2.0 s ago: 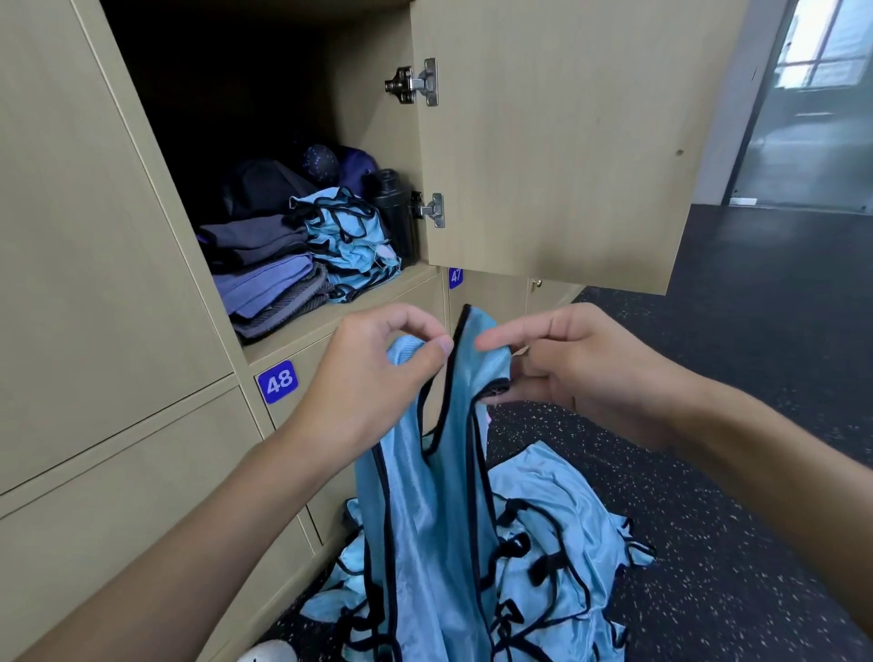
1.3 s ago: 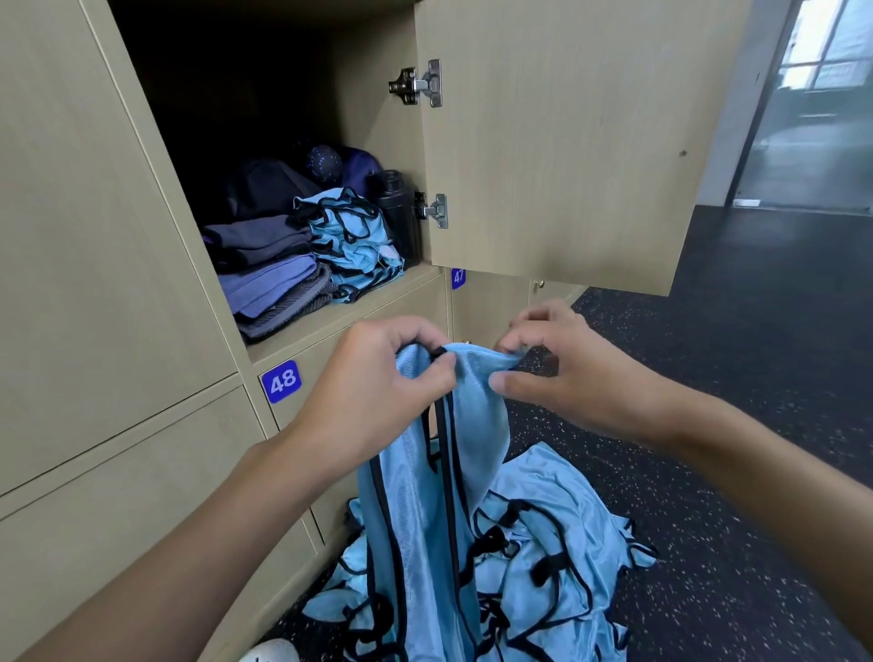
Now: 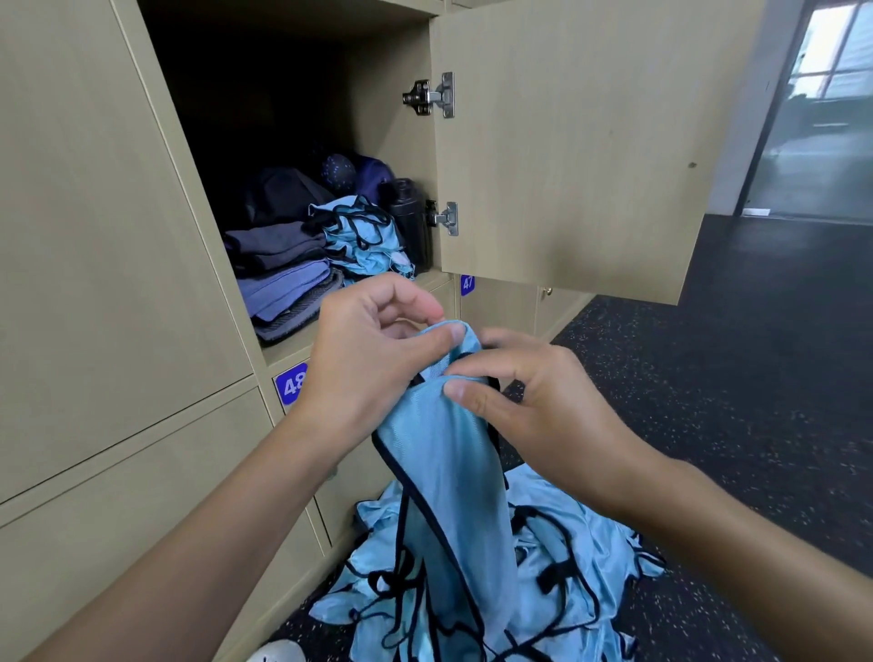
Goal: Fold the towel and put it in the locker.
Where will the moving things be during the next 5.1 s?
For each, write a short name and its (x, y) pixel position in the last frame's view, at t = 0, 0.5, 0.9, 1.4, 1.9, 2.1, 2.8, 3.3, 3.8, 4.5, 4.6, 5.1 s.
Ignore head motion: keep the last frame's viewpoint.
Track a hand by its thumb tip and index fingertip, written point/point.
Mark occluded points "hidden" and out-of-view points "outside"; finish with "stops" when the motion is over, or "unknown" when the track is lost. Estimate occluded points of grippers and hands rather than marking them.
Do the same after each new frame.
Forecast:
light blue sports bib with black trim: (453, 491) (471, 496) (462, 494) (464, 475) (488, 466) (481, 453) (471, 473) (489, 475) (496, 459) (464, 463) (459, 456) (502, 477)
left hand: (460, 332)/(441, 319) (458, 372)/(462, 372) (437, 364)/(445, 360) (417, 331)/(413, 303) (448, 328)/(428, 290) (418, 293)/(433, 293) (455, 361)/(466, 351) (404, 313)/(437, 332) (422, 373)/(428, 302) (446, 369)/(423, 276) (438, 351)/(411, 263) (476, 363)/(451, 295)
right hand: (447, 387)/(444, 398) (482, 345)/(465, 360) (491, 355)/(505, 382) (492, 331)/(507, 341) (494, 301)/(488, 322) (490, 316)/(476, 321) (508, 322)/(534, 242) (508, 332)/(537, 251) (525, 322)/(562, 239) (507, 338)/(553, 247) (494, 362)/(540, 260) (505, 354)/(535, 256)

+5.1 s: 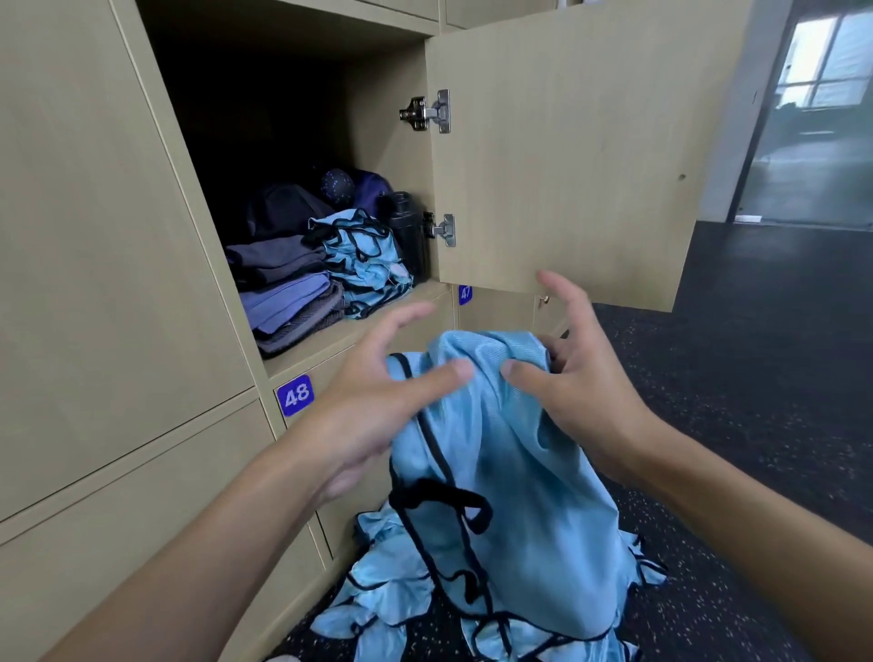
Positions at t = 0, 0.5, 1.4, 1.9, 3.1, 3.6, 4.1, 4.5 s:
light blue sports bib with black trim: (502, 485) (453, 473) (497, 479) (465, 468) (487, 502) (477, 481) (479, 505) (477, 492)
left hand: (474, 373)/(450, 307) (440, 334)/(416, 299) (417, 349)/(349, 302) (379, 360)/(356, 327) (409, 420)/(408, 368) (408, 392)/(371, 411) (442, 378)/(413, 413) (471, 409)/(451, 349)
right hand: (503, 363)/(530, 269) (495, 371)/(537, 267) (492, 349)/(549, 253) (509, 346)/(543, 270) (534, 367)/(528, 372) (531, 385)/(564, 400) (494, 425)/(510, 429) (482, 418)/(452, 407)

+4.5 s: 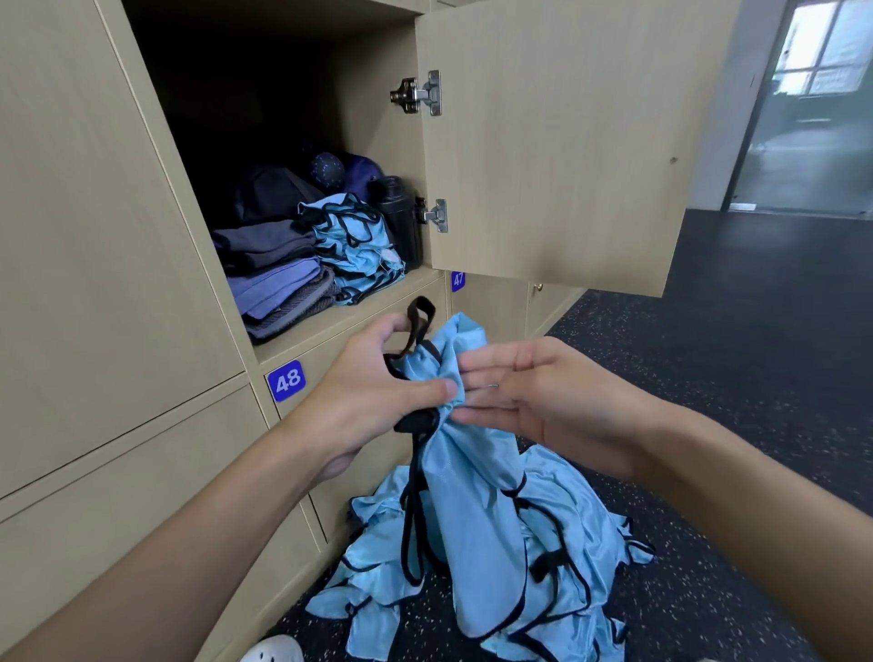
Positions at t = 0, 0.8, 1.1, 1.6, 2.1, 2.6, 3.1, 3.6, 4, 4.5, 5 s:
light blue sports bib with black trim: (464, 471) (460, 471) (454, 461) (468, 458) (464, 397) (493, 390) (485, 352) (388, 229) (342, 156) (320, 173) (325, 193)
left hand: (458, 390)/(439, 331) (473, 382)/(383, 282) (452, 346)/(391, 289) (470, 410)/(445, 295) (442, 333)/(381, 282) (477, 425)/(459, 296) (460, 382)/(454, 333) (390, 267)/(363, 217) (351, 197)/(335, 162) (324, 199)/(307, 181) (329, 213)/(317, 204)
right hand: (469, 398)/(439, 387) (464, 347)/(487, 284) (458, 387)/(453, 340) (481, 374)/(465, 347) (452, 380)/(493, 256) (483, 345)/(483, 308) (487, 384)/(487, 272) (427, 243)/(431, 245) (375, 178)/(368, 151) (337, 192)/(338, 168) (337, 208)/(341, 199)

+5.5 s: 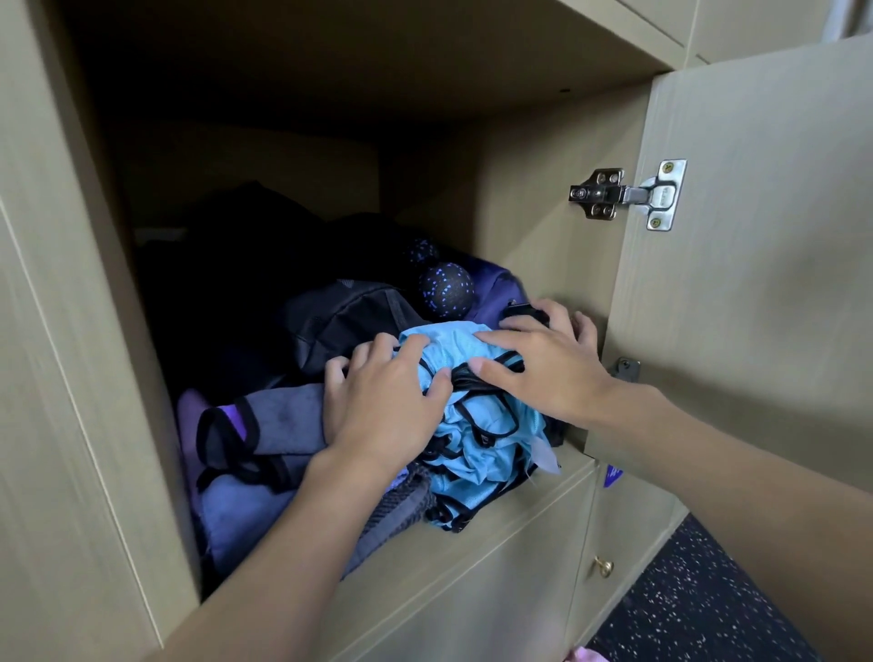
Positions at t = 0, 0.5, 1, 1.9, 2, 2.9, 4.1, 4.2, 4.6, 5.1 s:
light blue sports bib with black trim: (453, 359) (461, 343) (521, 395) hidden hidden (508, 420) stops
left hand: (443, 358)/(426, 330) (446, 340)/(423, 317) (506, 372)/(482, 343) outside outside outside outside outside outside unknown
right hand: (470, 356)/(474, 329) (483, 340)/(485, 311) (540, 378)/(538, 353) outside outside outside outside outside outside unknown

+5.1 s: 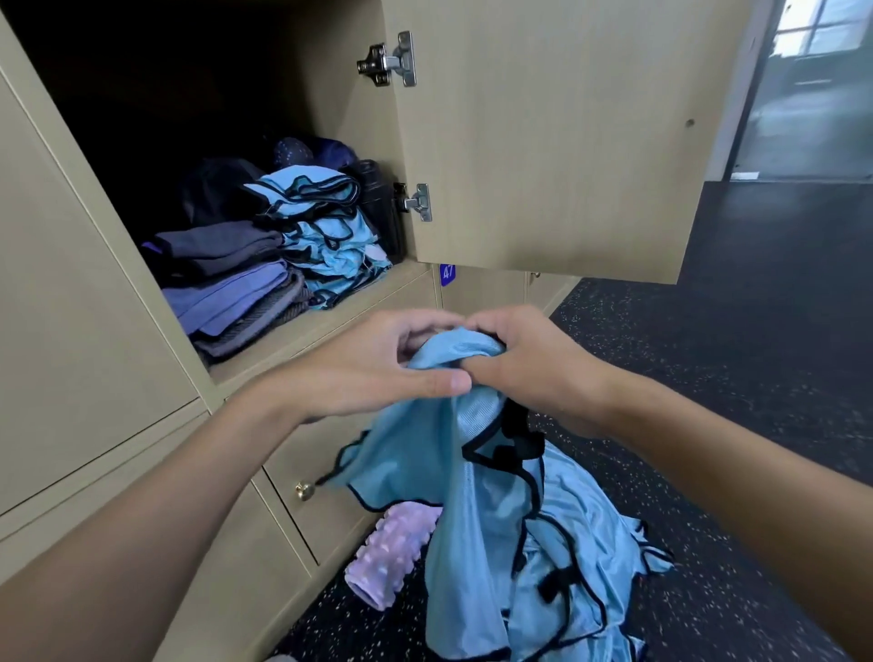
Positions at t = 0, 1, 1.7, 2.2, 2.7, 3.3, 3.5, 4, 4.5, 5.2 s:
light blue sports bib with black trim: (457, 471) (472, 493) (463, 508) (495, 516) (429, 484) (434, 500) (417, 506) (424, 492) (431, 495) (471, 501)
left hand: (465, 390)/(476, 333) (408, 347)/(415, 352) (438, 377)/(442, 380) (453, 388)/(470, 360) (421, 343)/(424, 347) (432, 321)/(439, 351) (423, 313)/(431, 338) (411, 291)/(380, 268) (385, 256)/(397, 265) (405, 343)/(402, 345)
right hand: (453, 365)/(449, 368) (442, 391)/(452, 388) (431, 370)/(434, 380) (448, 356)/(447, 376) (467, 335)/(468, 349) (460, 333)/(458, 309) (465, 318)/(464, 299) (459, 319)/(459, 334) (442, 343)/(441, 347) (425, 373)/(421, 360)

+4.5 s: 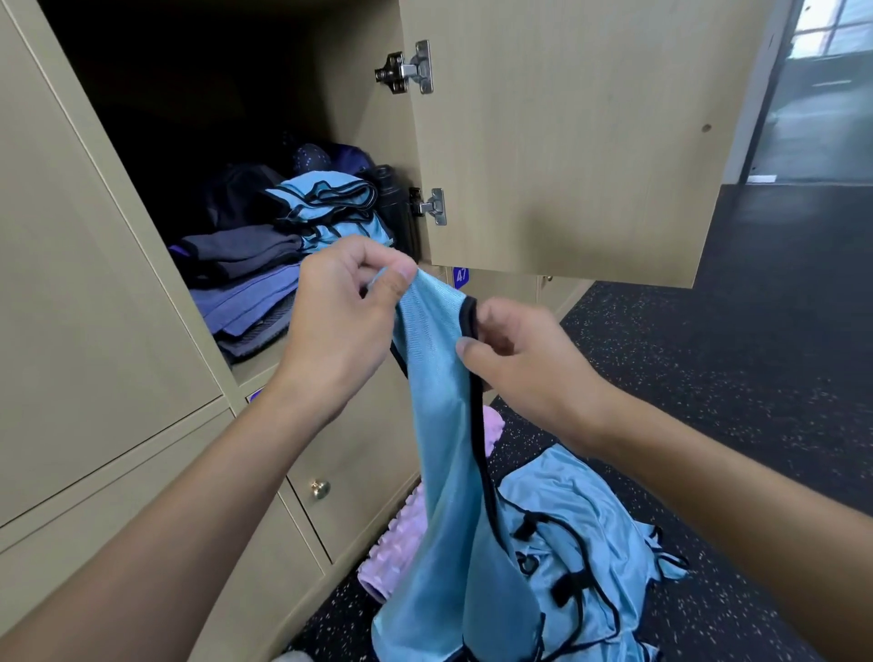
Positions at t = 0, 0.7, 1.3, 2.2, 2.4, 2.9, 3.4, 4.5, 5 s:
light blue sports bib with black trim: (453, 491) (490, 498) (489, 511) (488, 507) (508, 544) (492, 503) (493, 490) (486, 459) (500, 467)
left hand: (407, 260)/(419, 269) (425, 344)/(423, 346) (431, 376)/(420, 390) (413, 384)/(409, 388) (531, 440)/(542, 393) (491, 398)/(492, 386) (508, 346)/(504, 363) (461, 284)/(461, 300) (492, 317)/(479, 281)
right hand: (460, 345)/(459, 349) (444, 374)/(440, 361) (459, 385)/(464, 387) (503, 372)/(494, 371) (517, 413)/(504, 378) (541, 389)/(523, 366) (530, 358)/(525, 334) (569, 301)/(566, 295) (565, 287)/(559, 282)

